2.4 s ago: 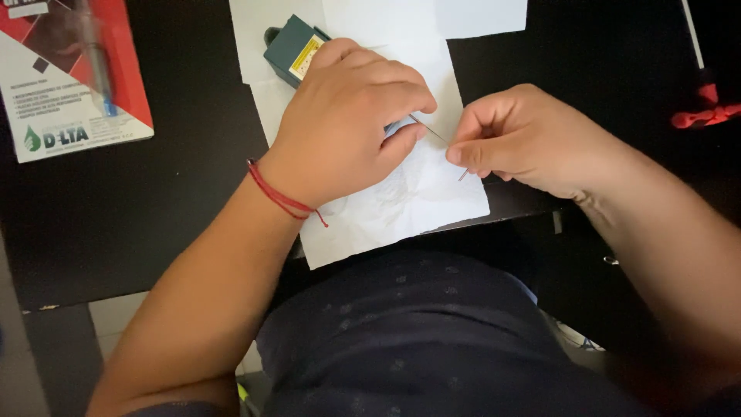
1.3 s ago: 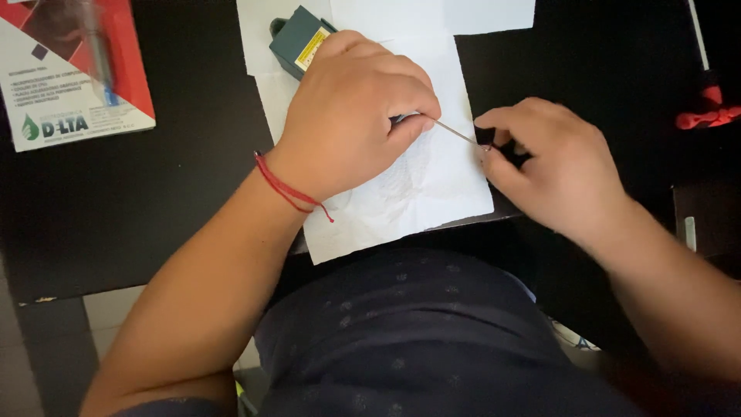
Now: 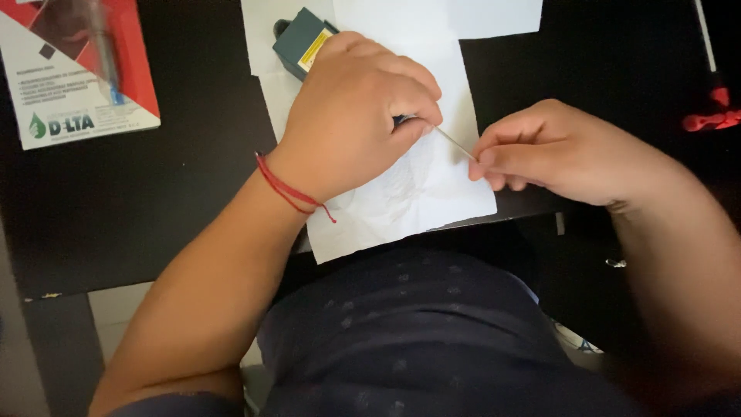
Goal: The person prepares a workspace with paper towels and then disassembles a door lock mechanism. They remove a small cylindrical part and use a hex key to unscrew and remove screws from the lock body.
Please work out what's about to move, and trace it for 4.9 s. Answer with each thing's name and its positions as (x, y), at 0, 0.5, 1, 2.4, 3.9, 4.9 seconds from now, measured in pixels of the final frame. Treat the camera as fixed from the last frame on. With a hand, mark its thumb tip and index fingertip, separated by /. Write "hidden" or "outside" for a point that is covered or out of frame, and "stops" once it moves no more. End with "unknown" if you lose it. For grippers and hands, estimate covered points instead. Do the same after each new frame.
left hand: (426, 110)/(429, 131) (423, 108)/(421, 132) (424, 107)/(427, 129) (427, 112)/(426, 122) (417, 110)/(429, 128) (366, 81)/(391, 83)
right hand: (476, 156)/(473, 186) (475, 162)/(481, 193) (479, 150)/(470, 124) (460, 149)/(475, 161) (445, 146)/(457, 162) (417, 123)/(423, 124)

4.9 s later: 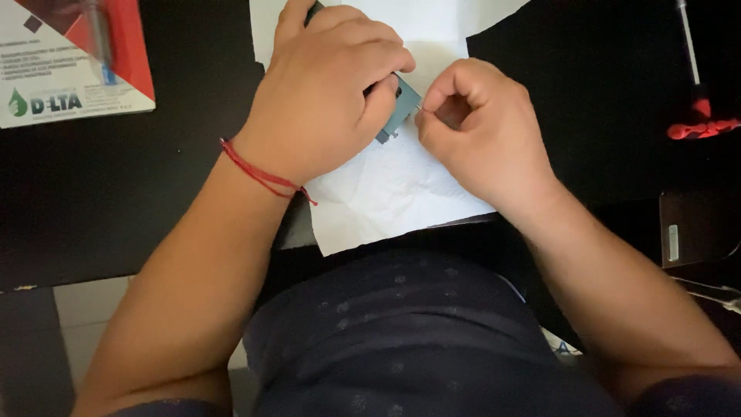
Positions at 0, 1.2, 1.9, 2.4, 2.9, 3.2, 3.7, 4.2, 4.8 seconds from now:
teal metal lock body: (351, 70) (353, 65) (382, 64) (384, 67) (368, 78) (366, 79) (378, 75) (377, 79) (379, 85)
small silver hex key: hidden (468, 142) hidden hidden hidden hidden (473, 138) (498, 147) (462, 154)
left hand: (377, 74)/(401, 77) (347, 106)/(399, 89) (374, 75)/(442, 48) (334, 74)/outside (328, 79)/(354, 21) (328, 80)/(354, 27) (338, 89)/(386, 20) (347, 93)/(393, 42) (438, 164)/(450, 116)
right hand: (424, 119)/(431, 120) (490, 145)/(484, 134) (436, 107)/(427, 101) (430, 127)/(441, 108) (409, 154)/(436, 118) (400, 160)/(430, 111) (501, 152)/(504, 152) (530, 173)/(532, 177) (494, 187)/(494, 190)

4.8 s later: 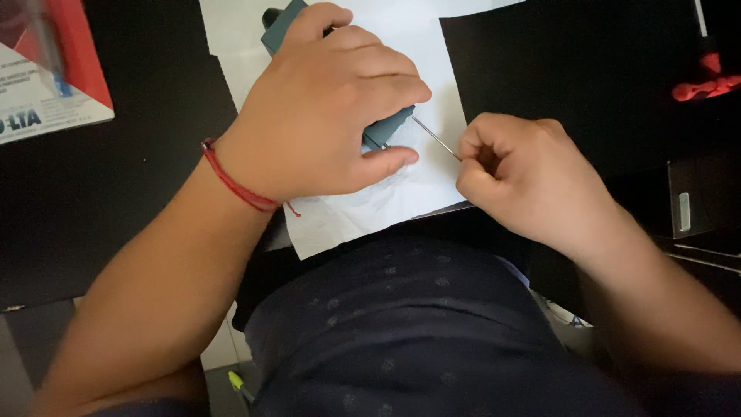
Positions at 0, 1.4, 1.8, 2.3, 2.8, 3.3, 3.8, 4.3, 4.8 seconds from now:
small silver hex key: (440, 141) (451, 144) (456, 149) (458, 149) (452, 149) (455, 148) (460, 143) (455, 150) (456, 152)
left hand: (412, 156)/(418, 103) (416, 105)/(408, 134) (411, 107)/(405, 135) (406, 109)/(399, 141) (413, 111)/(403, 139) (415, 114)/(407, 139) (410, 108)/(401, 140) (407, 107)/(399, 140) (403, 104)/(389, 140)
right hand: (476, 174)/(476, 178) (467, 153)/(462, 183) (466, 175)/(501, 202) (466, 171)/(493, 196) (464, 170)/(475, 166) (460, 175)/(455, 159) (481, 164)/(480, 170) (481, 167)/(474, 179) (495, 157)/(468, 206)

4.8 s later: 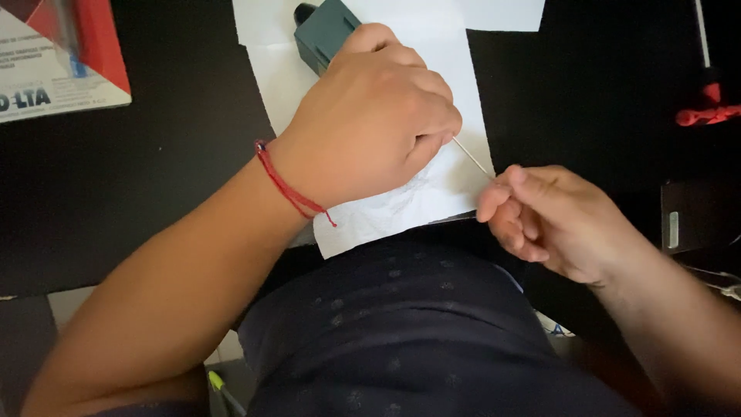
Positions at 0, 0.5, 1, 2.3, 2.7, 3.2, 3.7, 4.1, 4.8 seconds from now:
left hand: (434, 112)/(417, 147) (442, 118)/(432, 144) (441, 117)/(431, 145) (438, 115)/(434, 144) (437, 119)/(438, 142) (440, 118)/(436, 142) (439, 117)/(438, 140) (445, 119)/(442, 146) (437, 116)/(438, 147)
right hand: (516, 170)/(483, 216) (487, 189)/(496, 177) (517, 161)/(489, 154) (538, 163)/(491, 188) (491, 192)/(497, 203) (519, 175)/(498, 192) (497, 186)/(499, 185) (509, 189)/(487, 179) (496, 172)/(469, 181)

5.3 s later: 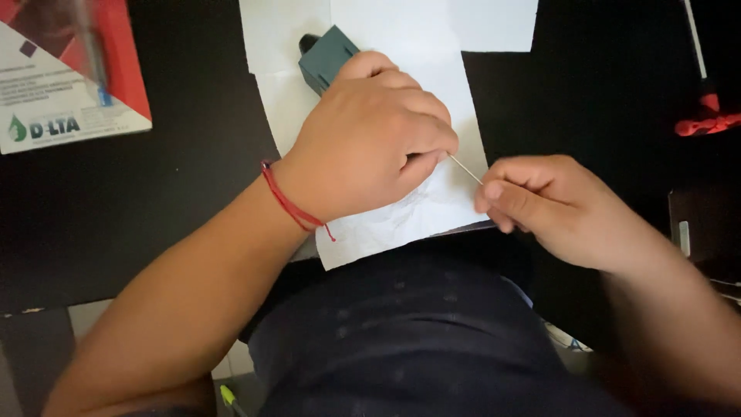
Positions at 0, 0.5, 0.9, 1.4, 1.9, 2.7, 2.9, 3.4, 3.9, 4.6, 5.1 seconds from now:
small silver hex key: (468, 171) (468, 176) (466, 176) (468, 176) (473, 180) (461, 167) (462, 170) (473, 177) (510, 159) (463, 176) (456, 175)
left hand: (442, 136)/(441, 157) (439, 137)/(438, 157) (437, 137)/(441, 154) (443, 133)/(437, 160) (439, 134)/(437, 159) (424, 156)/(444, 141) (423, 154)/(441, 148) (429, 148)/(423, 152) (423, 144)/(428, 148) (432, 215)/(438, 205) (463, 226)/(445, 172)
right hand: (486, 187)/(482, 220) (476, 188)/(511, 217) (478, 191)/(472, 221) (483, 196)/(484, 206) (495, 196)/(507, 215) (475, 192)/(488, 209) (473, 190)/(502, 206) (485, 193)/(508, 212) (512, 184)/(526, 201) (478, 197)/(499, 220) (474, 192)/(489, 219)

